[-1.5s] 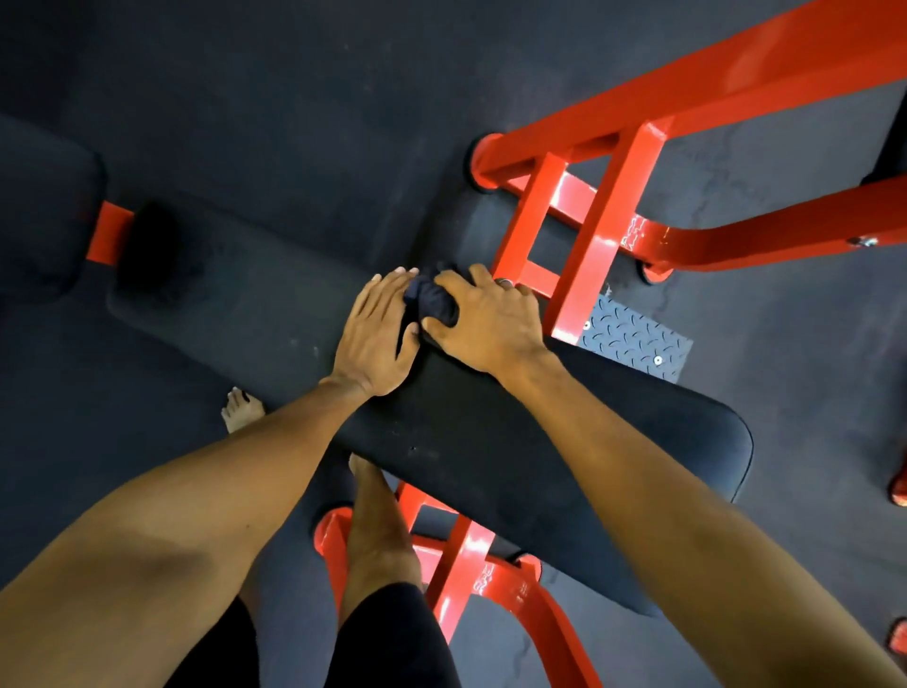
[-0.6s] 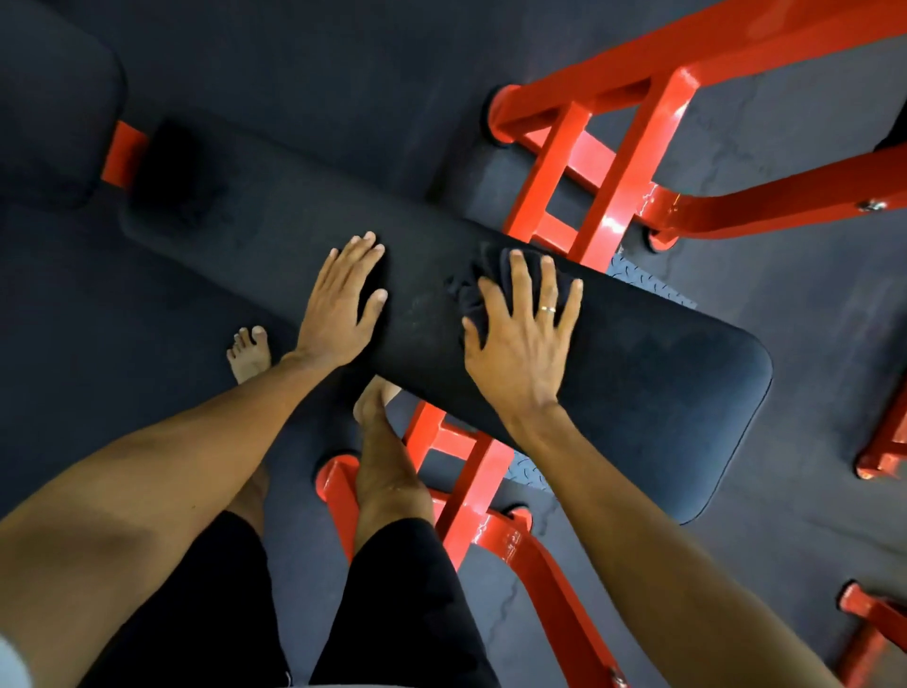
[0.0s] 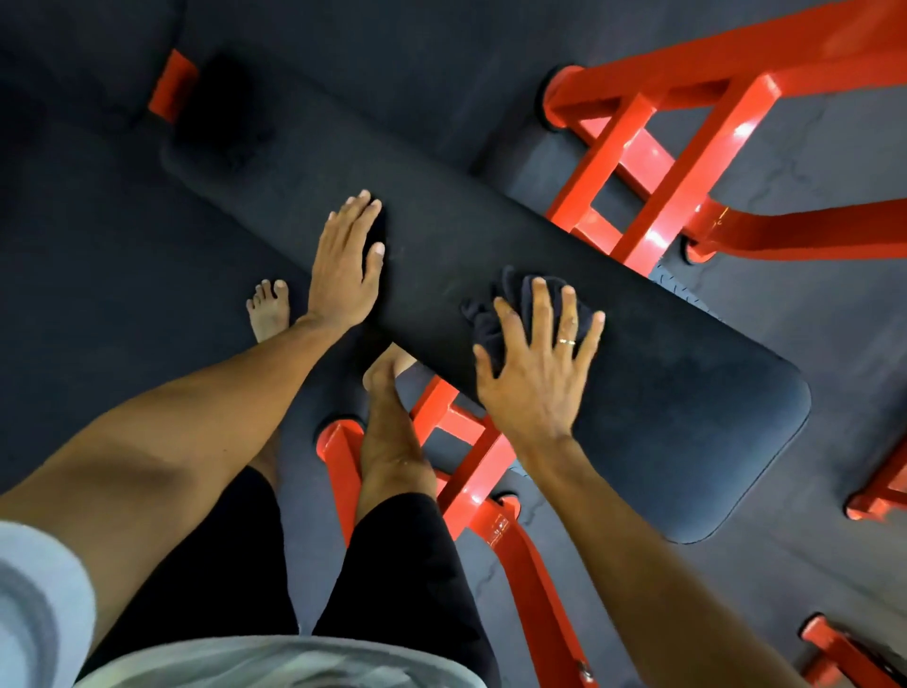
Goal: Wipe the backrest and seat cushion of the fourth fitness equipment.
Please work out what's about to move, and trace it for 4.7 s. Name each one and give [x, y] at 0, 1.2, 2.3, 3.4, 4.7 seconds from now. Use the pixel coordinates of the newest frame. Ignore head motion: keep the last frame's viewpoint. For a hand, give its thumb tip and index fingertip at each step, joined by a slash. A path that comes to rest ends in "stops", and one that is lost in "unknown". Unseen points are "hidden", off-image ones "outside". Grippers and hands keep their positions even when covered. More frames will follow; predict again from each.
dark navy cleaning cloth: [524, 315] [415, 268] [404, 238] [387, 176] [369, 141]
left hand: [375, 241]/[371, 202] [365, 242]/[370, 204] [349, 218]/[352, 186] [315, 181]/[314, 147] [314, 177]/[314, 145]
right hand: [493, 345]/[515, 300] [394, 302]/[398, 269] [385, 275]/[384, 234] [365, 220]/[370, 180] [339, 199]/[355, 148]

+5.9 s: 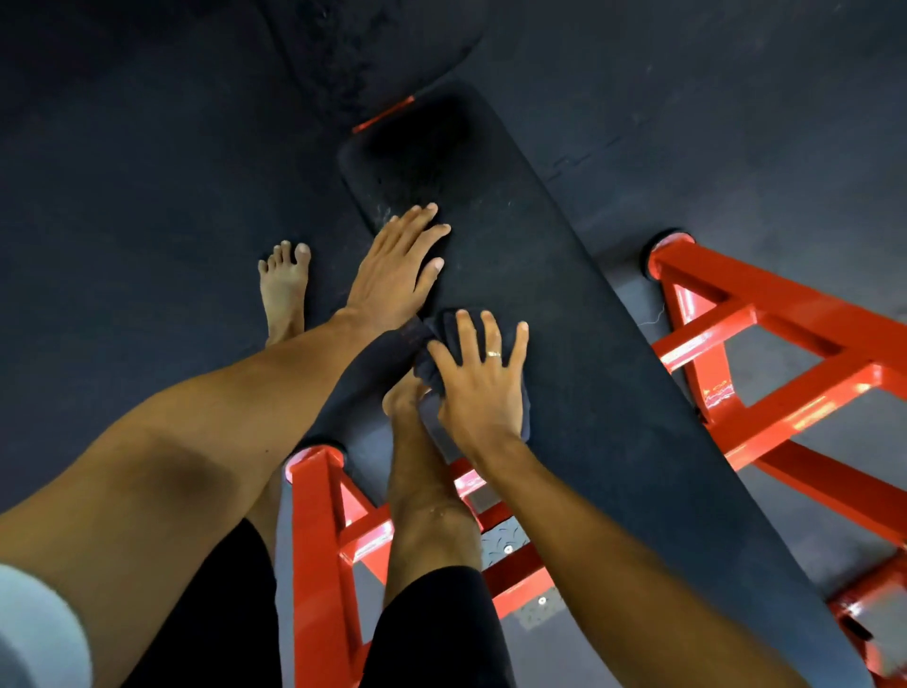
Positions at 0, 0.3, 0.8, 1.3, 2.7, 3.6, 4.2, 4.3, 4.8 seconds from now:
dark navy cleaning cloth: [461, 355] [446, 318] [501, 224] [483, 192] [470, 94] [484, 136] [438, 168] [452, 184] [413, 188]
left hand: [434, 253]/[436, 222] [423, 233]/[420, 202] [420, 232]/[420, 203] [416, 226]/[420, 198] [441, 175]/[425, 139] [437, 170]/[419, 139] [401, 209]/[369, 176] [402, 216]/[367, 190] [400, 240]/[361, 213]
right hand: [437, 384]/[433, 333] [441, 361]/[435, 314] [487, 260]/[507, 222] [466, 223]/[477, 181] [449, 112]/[458, 83] [472, 171]/[477, 143] [442, 206]/[436, 174] [459, 222]/[451, 189] [426, 229]/[411, 195]

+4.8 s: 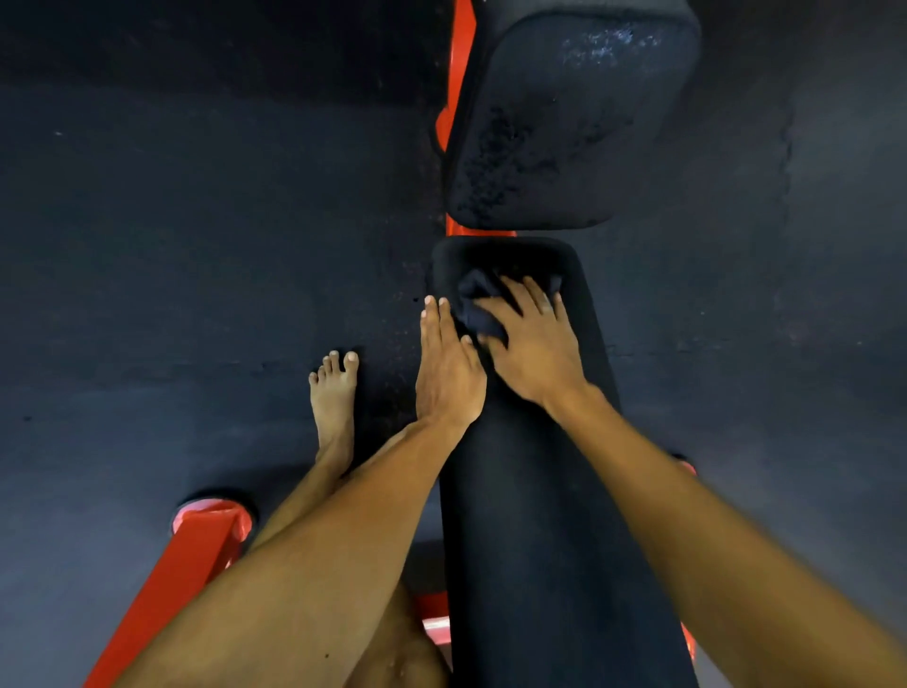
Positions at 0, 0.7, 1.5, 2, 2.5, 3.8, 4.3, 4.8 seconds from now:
dark navy cleaning cloth: [495, 301] [453, 250] [497, 340] [464, 349] [439, 315] [430, 294] [486, 166] outside
right hand: [489, 341]/[488, 306] [452, 274]/[451, 247] [481, 379]/[495, 335] [440, 397]/[462, 344] [415, 357]/[423, 303] [419, 340]/[436, 292] [437, 188]/[528, 149] outside

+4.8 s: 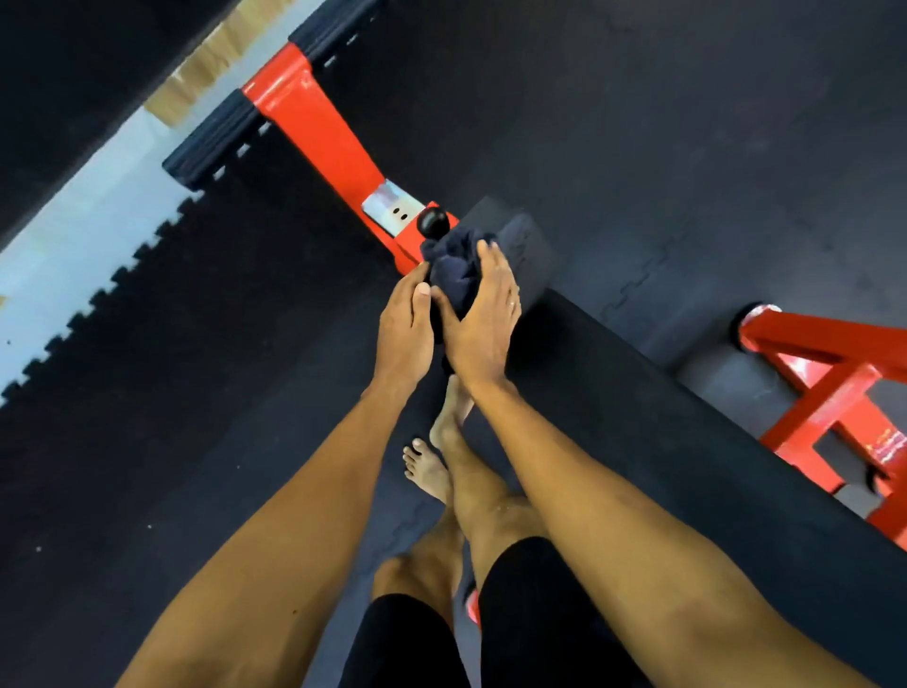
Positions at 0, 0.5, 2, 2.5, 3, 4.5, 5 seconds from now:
dark navy cleaning cloth: [458, 270] [479, 234] [561, 257] [556, 238] [549, 238] [501, 331] [476, 277]
left hand: [417, 286]/[426, 265] [430, 243]/[446, 233] [510, 202]/[522, 199] [515, 202]/[523, 199] [513, 203]/[520, 200] [517, 217]/[532, 211] [521, 220]/[536, 210]
right hand: [438, 288]/[485, 246] [452, 255]/[475, 229] [556, 241]/[558, 255] [552, 216]/[555, 225] [535, 233]/[541, 245] [506, 315]/[502, 328] [440, 256]/[482, 276]

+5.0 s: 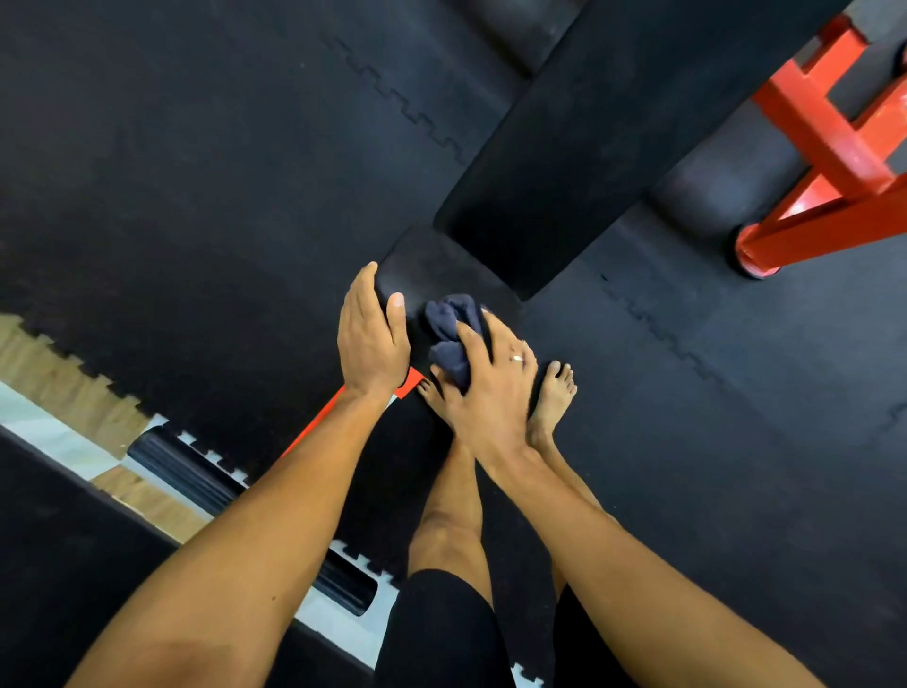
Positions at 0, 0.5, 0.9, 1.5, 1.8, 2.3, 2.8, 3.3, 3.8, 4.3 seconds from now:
dark navy cleaning cloth: [458, 333] [507, 344] [528, 308] [481, 252] [486, 277] [457, 242] [449, 231] [506, 277] [473, 248] [498, 292]
left hand: [392, 291]/[372, 269] [429, 303]/[431, 282] [451, 296]/[448, 266] [453, 299]/[446, 271] [454, 300]/[444, 272] [451, 300]/[443, 272] [453, 298]/[444, 271] [452, 298]/[446, 269] [450, 300]/[445, 269] [446, 305]/[443, 280]
right hand: [438, 374]/[456, 327] [492, 331]/[514, 326] [516, 289]/[528, 295] [466, 255]/[476, 241] [490, 291]/[481, 267] [455, 254]/[454, 237] [451, 240]/[446, 227] [503, 281]/[507, 272] [461, 263]/[487, 233] [495, 316]/[512, 283]

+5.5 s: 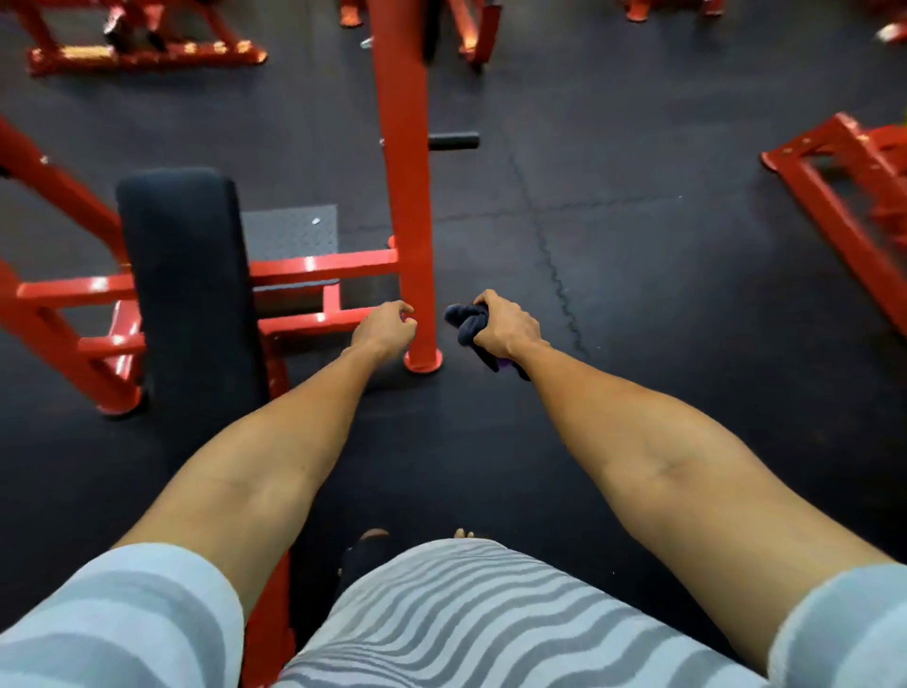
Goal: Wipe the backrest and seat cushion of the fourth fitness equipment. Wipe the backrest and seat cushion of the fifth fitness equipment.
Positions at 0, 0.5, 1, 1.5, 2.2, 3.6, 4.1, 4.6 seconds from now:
dark navy cleaning cloth: [475, 328] [704, 246] outside outside outside outside outside outside
left hand: [407, 324]/[411, 317] [629, 211]/[631, 211] outside outside outside outside outside outside
right hand: [484, 325]/[478, 311] [725, 252]/[729, 230] outside outside outside outside outside outside

